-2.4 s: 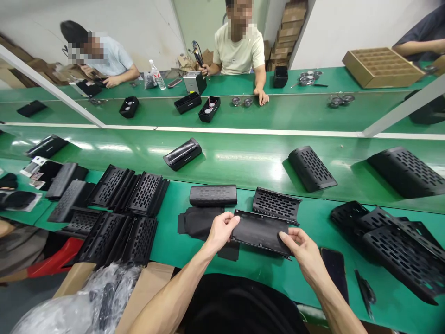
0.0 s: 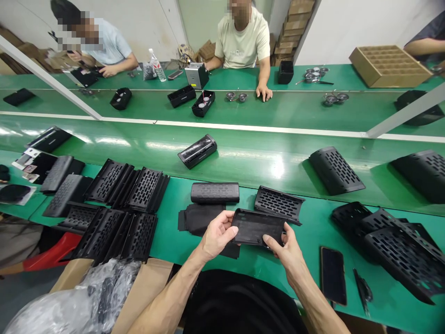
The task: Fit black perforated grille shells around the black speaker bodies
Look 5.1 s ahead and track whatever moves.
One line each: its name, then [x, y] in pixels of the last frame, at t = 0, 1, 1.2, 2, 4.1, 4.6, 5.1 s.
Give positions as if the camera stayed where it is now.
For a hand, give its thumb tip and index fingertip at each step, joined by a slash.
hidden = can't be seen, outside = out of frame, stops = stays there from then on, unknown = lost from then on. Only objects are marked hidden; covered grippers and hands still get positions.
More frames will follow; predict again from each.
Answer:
black speaker body: [197, 151] [197, 151] [197, 151] [197, 151] [234, 125] hidden hidden
black perforated grille shell: [258, 229] [255, 228] [255, 227] [252, 226] hidden [215, 201] [243, 224]
black mesh fabric sheet: [258, 229] [255, 228] [255, 227] [252, 226] hidden [217, 202] hidden
left hand: [240, 228]/[240, 218] [231, 219]/[232, 216] [230, 219]/[232, 216] [226, 217]/[229, 213] unknown
right hand: [265, 232]/[282, 221] [281, 230]/[278, 239] [282, 230]/[278, 238] [281, 230]/[278, 238] [240, 134]/[236, 138] [332, 215]/[303, 180] [287, 223]/[294, 173]

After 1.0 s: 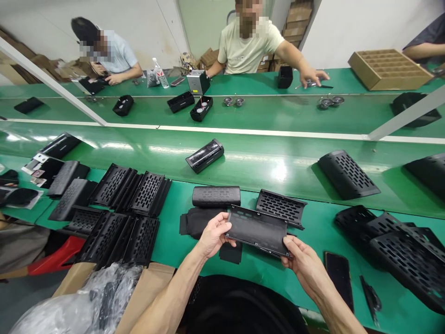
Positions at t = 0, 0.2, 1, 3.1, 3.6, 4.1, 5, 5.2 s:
black speaker body: [204, 156] [204, 156] [204, 156] [233, 137] [368, 197] [237, 244] [216, 251] [243, 228]
black perforated grille shell: [257, 232] [257, 232] [254, 230] hidden [218, 205] [244, 229] [238, 217] [247, 208]
black mesh fabric sheet: [257, 232] [257, 232] [254, 230] hidden [218, 206] hidden hidden hidden
right hand: [283, 235]/[281, 244] [284, 235]/[280, 243] [283, 234]/[280, 243] [240, 138]/[236, 142] [332, 220]/[304, 184] [288, 227]/[294, 177] [280, 240]/[320, 182] [275, 234]/[320, 197]

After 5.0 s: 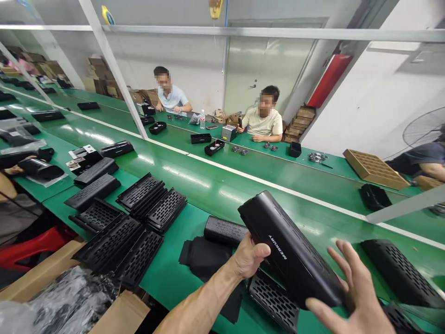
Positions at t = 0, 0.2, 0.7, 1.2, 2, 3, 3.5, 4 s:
black speaker body: [293, 250] [298, 243] [319, 257] [306, 253] [304, 276] [285, 283] [298, 301] [303, 304]
black perforated grille shell: [268, 250] [272, 245] [291, 262] [295, 270] [292, 297] [276, 294] [294, 301] [300, 304]
left hand: [273, 251]/[279, 230] [276, 242]/[278, 226] [269, 236]/[265, 184] [257, 228]/[261, 207] [261, 260]/[254, 223] [258, 242]/[252, 238] [270, 258]/[267, 263] [269, 265]/[266, 248]
right hand: [303, 281]/[335, 239] [298, 276]/[335, 252] [326, 296]/[349, 261] [359, 302]/[379, 253] [331, 307]/[343, 264] [333, 319]/[327, 280] [344, 314]/[326, 293] [342, 318]/[328, 299]

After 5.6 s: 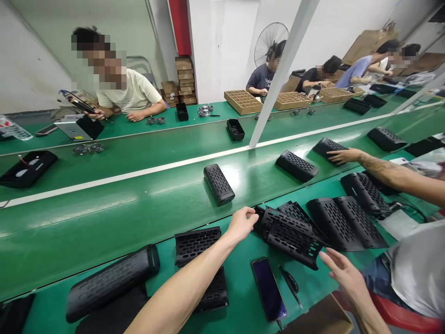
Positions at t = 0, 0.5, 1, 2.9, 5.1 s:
black perforated grille shell: [291, 238] [301, 241] [243, 287] [201, 289] [201, 289]
black perforated grille shell: hidden hidden [286, 242] [248, 217] [270, 222]
black perforated grille shell: hidden hidden hidden [286, 246] [279, 259]
left hand: [255, 217]/[255, 214] [267, 210]/[262, 213] [206, 289]/[208, 284] [167, 283]/[168, 283] [254, 247]/[249, 236]
right hand: [323, 251]/[327, 251] [335, 256]/[337, 258] [266, 277]/[265, 279] [258, 203]/[252, 198] [289, 253]/[297, 245]

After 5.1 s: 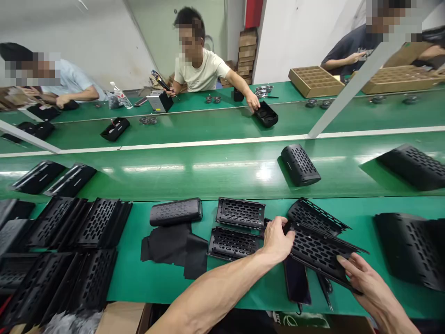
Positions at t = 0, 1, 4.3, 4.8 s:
black perforated grille shell: [321, 252] [329, 257] hidden hidden
left hand: [292, 232]/[289, 221] [294, 234]/[292, 222] [146, 296]/[145, 297] unknown
right hand: [334, 253]/[345, 252] [334, 256]/[341, 263] unknown

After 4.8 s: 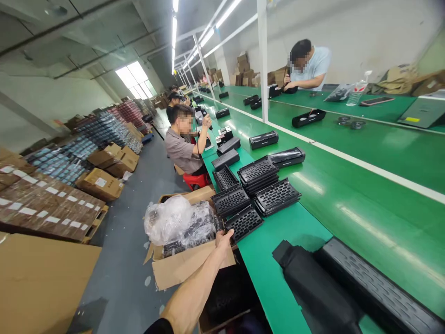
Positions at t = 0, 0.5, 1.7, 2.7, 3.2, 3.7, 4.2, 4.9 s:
stack of black grille shells: [246, 227] [249, 231] [297, 304] [284, 268] [293, 226] [291, 223] stops
black perforated grille shell: [277, 196] [277, 196] [277, 196] [277, 196] [277, 196] [277, 199] [292, 211] [299, 231]

